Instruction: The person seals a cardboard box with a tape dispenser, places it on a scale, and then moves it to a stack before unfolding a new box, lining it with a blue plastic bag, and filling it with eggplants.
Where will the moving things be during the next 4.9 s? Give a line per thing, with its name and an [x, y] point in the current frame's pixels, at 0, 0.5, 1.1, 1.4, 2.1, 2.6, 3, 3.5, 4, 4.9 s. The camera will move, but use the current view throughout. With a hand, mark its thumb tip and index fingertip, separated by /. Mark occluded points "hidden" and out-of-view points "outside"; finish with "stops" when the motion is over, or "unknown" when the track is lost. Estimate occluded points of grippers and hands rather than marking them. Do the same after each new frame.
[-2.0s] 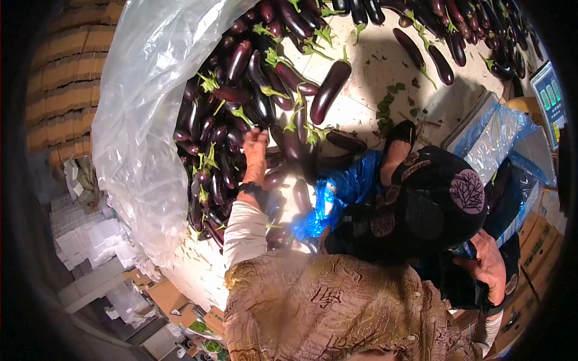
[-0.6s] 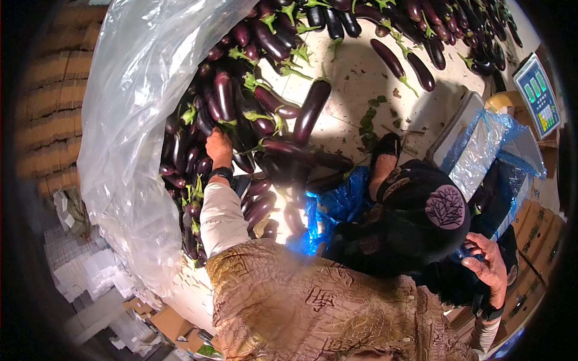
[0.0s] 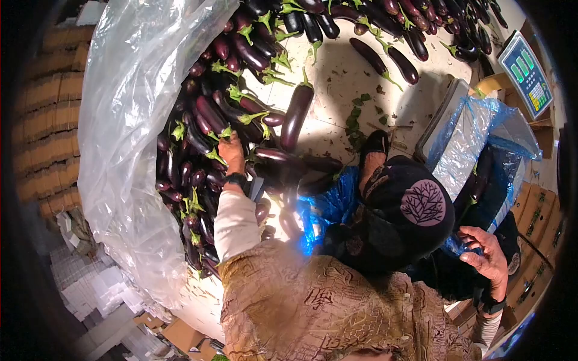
reddish-purple eggplant with long stem: [210, 115] [418, 94] [520, 207] [497, 165] [481, 151] hidden hidden hidden hidden hidden
large dark purple eggplant: [234, 140] [234, 140] [234, 140] [234, 140] [234, 140] [234, 140] [234, 140] [234, 140] [234, 141] [262, 138]
slender purple eggplant: [279, 158] hidden hidden hidden [294, 161] [293, 158] [293, 162] [293, 162] hidden hidden
left hand: [233, 136]/[231, 140] [277, 159]/[313, 140] [471, 274]/[477, 258] [466, 288]/[473, 259] [308, 183]/[306, 178] [286, 151]/[283, 145] [273, 163]/[272, 159] [254, 172]/[251, 168] [259, 127]/[246, 137] [253, 186]/[274, 159]
right hand: [463, 257]/[465, 230] [487, 225]/[482, 206] [524, 210]/[514, 206] [488, 166]/[494, 156] [466, 174]/[483, 150] [471, 169]/[474, 155] [474, 168]/[481, 154] [472, 172]/[475, 159] [470, 177]/[468, 173] [471, 176]/[469, 167]

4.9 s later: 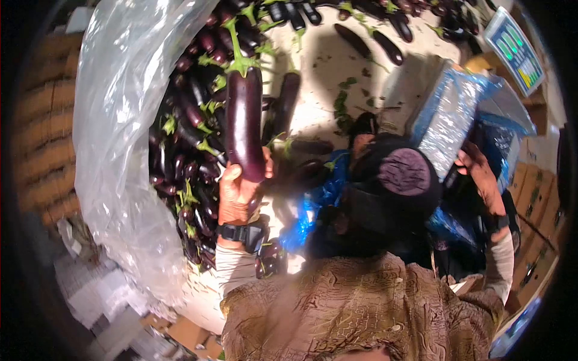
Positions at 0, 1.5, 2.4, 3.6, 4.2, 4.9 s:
large dark purple eggplant: [245, 122] [483, 151] [482, 149] [495, 169] [496, 186] [492, 173]
left hand: [237, 167]/[258, 142] [452, 111]/[446, 100] [423, 114]/[421, 107] [525, 185]/[502, 134] [518, 170]/[502, 157] [515, 160]/[499, 147]
right hand: [462, 152]/[459, 143] [477, 169]/[472, 159] [464, 175]/[476, 163] [471, 238]/[478, 194] [465, 145]/[466, 146] [475, 127]/[472, 130]

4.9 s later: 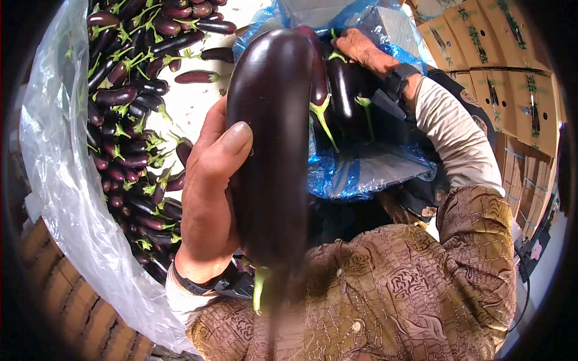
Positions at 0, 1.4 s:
large dark purple eggplant: [269, 149] [339, 63]
left hand: [240, 127]/[264, 99] [279, 149]/[300, 113]
right hand: [334, 44]/[338, 48] [332, 85]/[349, 63]

